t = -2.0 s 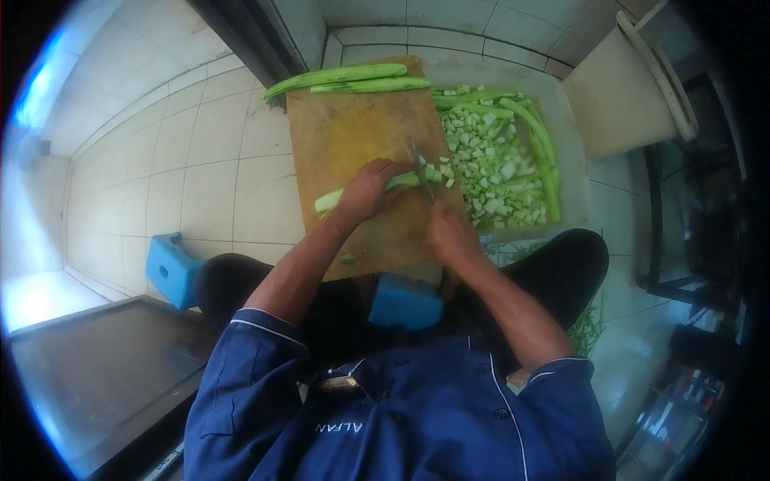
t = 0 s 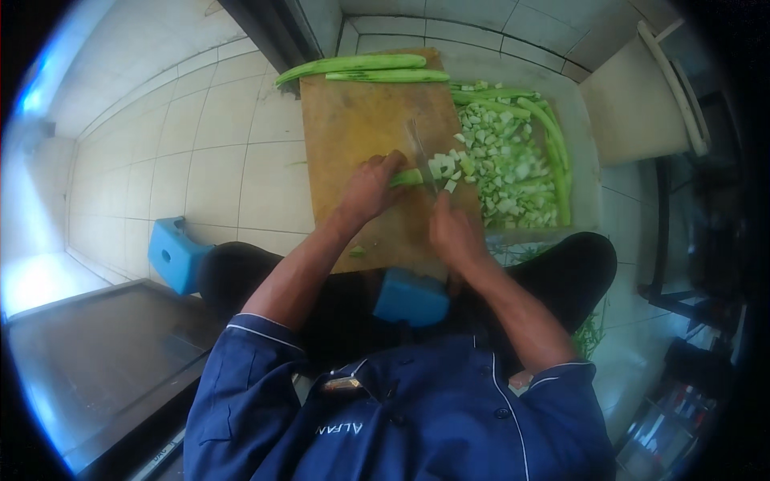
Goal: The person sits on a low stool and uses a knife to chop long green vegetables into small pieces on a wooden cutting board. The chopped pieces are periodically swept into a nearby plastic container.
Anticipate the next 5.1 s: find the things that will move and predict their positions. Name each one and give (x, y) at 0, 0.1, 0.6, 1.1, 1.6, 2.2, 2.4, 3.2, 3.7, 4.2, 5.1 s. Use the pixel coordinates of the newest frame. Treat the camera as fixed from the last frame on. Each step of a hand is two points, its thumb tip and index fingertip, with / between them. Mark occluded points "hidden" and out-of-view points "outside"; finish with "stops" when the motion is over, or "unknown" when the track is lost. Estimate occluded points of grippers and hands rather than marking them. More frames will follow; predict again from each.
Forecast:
large knife with wooden handle: (430, 178) (421, 189) (470, 173) (431, 178) (427, 182) (410, 187) (409, 188) (388, 200) (402, 193) (513, 166) (454, 166)
split peeled green gourd: (385, 182) (382, 184) (383, 185) (384, 186) (382, 187) (386, 188) (385, 188) (389, 188) (410, 173) (467, 127) hidden
long peeled green gourd: (387, 76) (387, 76) (387, 76) (387, 76) (387, 76) (387, 76) (387, 76) (387, 76) (387, 76) (387, 76) (400, 163)
left hand: (403, 188)/(400, 164) (400, 193)/(395, 169) (382, 196)/(385, 175) (382, 200)/(379, 185) (384, 198)/(379, 184) (386, 199)/(379, 184) (385, 200)/(377, 185) (369, 211)/(361, 197) (385, 193)/(380, 178) (458, 132)/(462, 114) (406, 153)/(381, 128)
right hand: (435, 221)/(442, 208) (433, 225)/(437, 213) (467, 198)/(476, 190) (439, 209)/(447, 203) (436, 216)/(443, 207) (423, 225)/(429, 214) (420, 225)/(426, 215) (403, 238)/(410, 225) (414, 230)/(421, 218) (508, 176)/(514, 177) (454, 177)/(459, 177)

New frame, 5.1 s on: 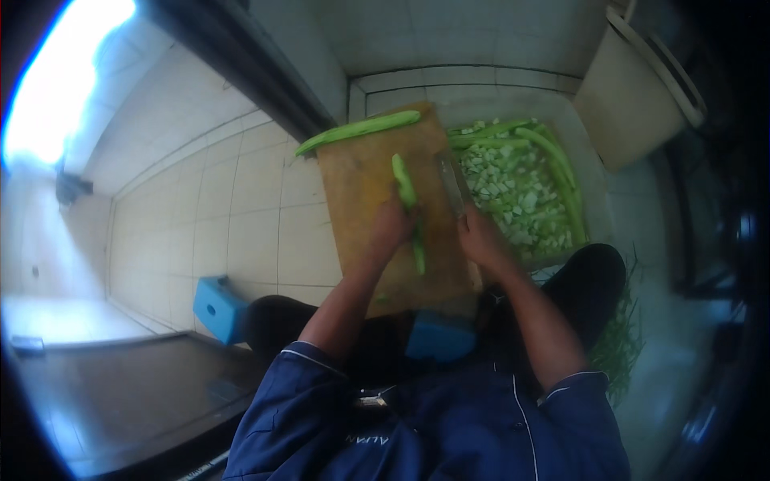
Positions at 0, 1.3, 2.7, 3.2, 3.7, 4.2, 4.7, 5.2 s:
large knife with wooden handle: (460, 208) (421, 186) (433, 233) (437, 237) (442, 247) (441, 258) (436, 255) (446, 270)
long peeled green gourd: (411, 213) (417, 212) (423, 218) (426, 217) (427, 216) (420, 221) stops
left hand: (417, 202)/(393, 183) (416, 205)/(401, 187) (419, 208)/(402, 187) (419, 206)/(403, 186) (422, 207)/(406, 188) (422, 225)/(409, 199) (423, 254)/(411, 217) (424, 256)/(415, 216)
right hand: (461, 218)/(467, 217) (415, 182)/(425, 181) (434, 243)/(443, 236) (442, 255)/(449, 246) (449, 266)/(454, 258) (443, 275)/(453, 270) (438, 275)/(447, 268) (451, 286)/(459, 279)

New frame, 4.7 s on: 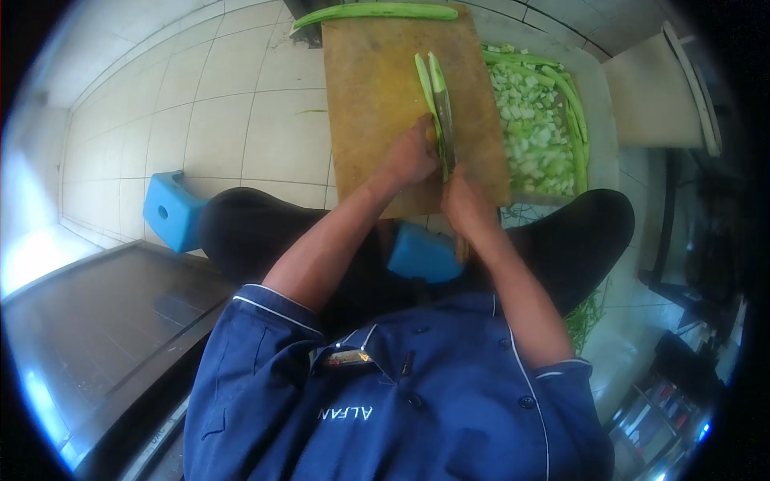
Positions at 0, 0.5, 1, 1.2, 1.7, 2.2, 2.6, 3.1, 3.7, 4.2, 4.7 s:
large knife with wooden handle: (449, 162) (457, 182) (553, 135) (534, 144) (492, 123) (478, 129) (469, 142) (454, 143) (482, 136) (466, 135) (453, 140)
long peeled green gourd: (438, 118) (444, 121) (441, 123) (422, 126) (419, 125) (413, 128) (405, 133) (395, 137) (410, 132) stops
left hand: (432, 159)/(425, 116) (434, 161)/(432, 115) (437, 145)/(457, 134) (439, 145)/(443, 130) (436, 131)/(434, 113) (434, 131)/(435, 116) (434, 132)/(434, 115) (418, 142)/(415, 113) (426, 138)/(430, 113) (427, 138)/(429, 111) (426, 139)/(424, 110)
right hand: (449, 185)/(458, 180) (461, 200)/(468, 194) (558, 141)/(553, 142) (538, 146)/(537, 147) (496, 145)/(502, 146) (483, 159)/(489, 151) (478, 171)/(483, 162) (467, 177)/(471, 171) (487, 162)/(493, 159) (473, 169)/(480, 161) (462, 176)/(469, 170)

